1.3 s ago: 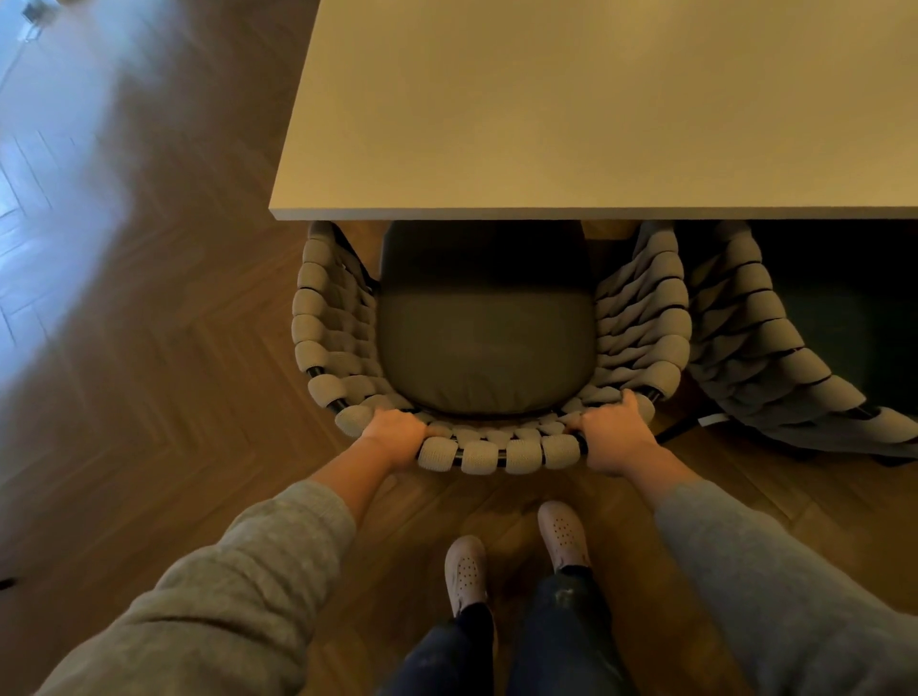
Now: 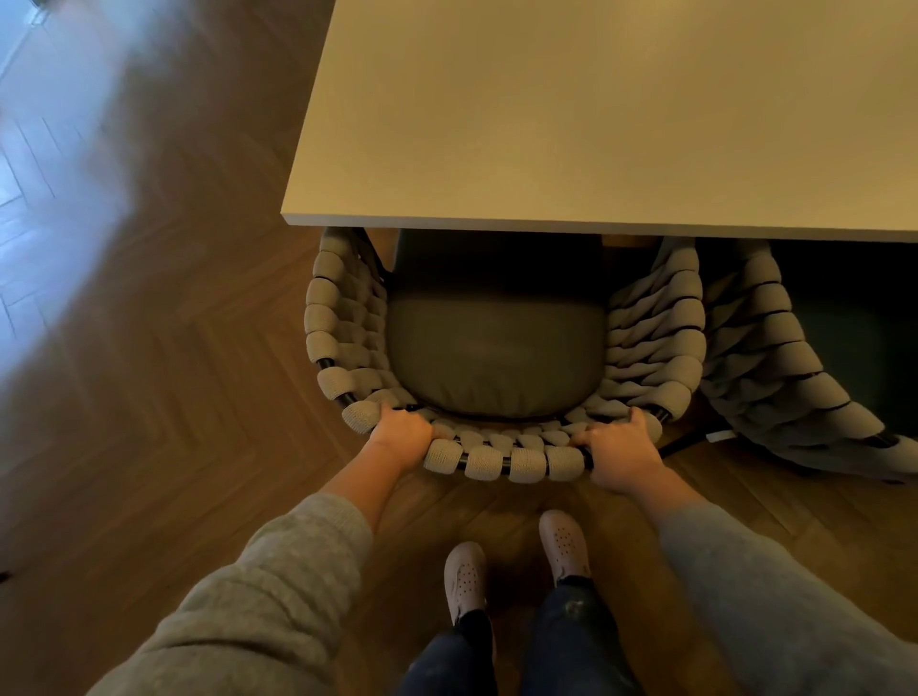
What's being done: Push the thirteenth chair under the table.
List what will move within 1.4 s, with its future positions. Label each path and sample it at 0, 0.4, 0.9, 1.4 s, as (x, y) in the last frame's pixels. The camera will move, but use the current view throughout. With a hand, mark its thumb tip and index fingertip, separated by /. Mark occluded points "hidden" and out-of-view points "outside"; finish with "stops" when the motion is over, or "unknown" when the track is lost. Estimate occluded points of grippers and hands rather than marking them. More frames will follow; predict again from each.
left hand: (415, 439)/(424, 433) (414, 435)/(423, 427) (416, 434)/(431, 426) (417, 469)/(437, 434)
right hand: (590, 462)/(569, 444) (585, 455)/(566, 437) (584, 456)/(565, 437) (563, 476)/(554, 426)

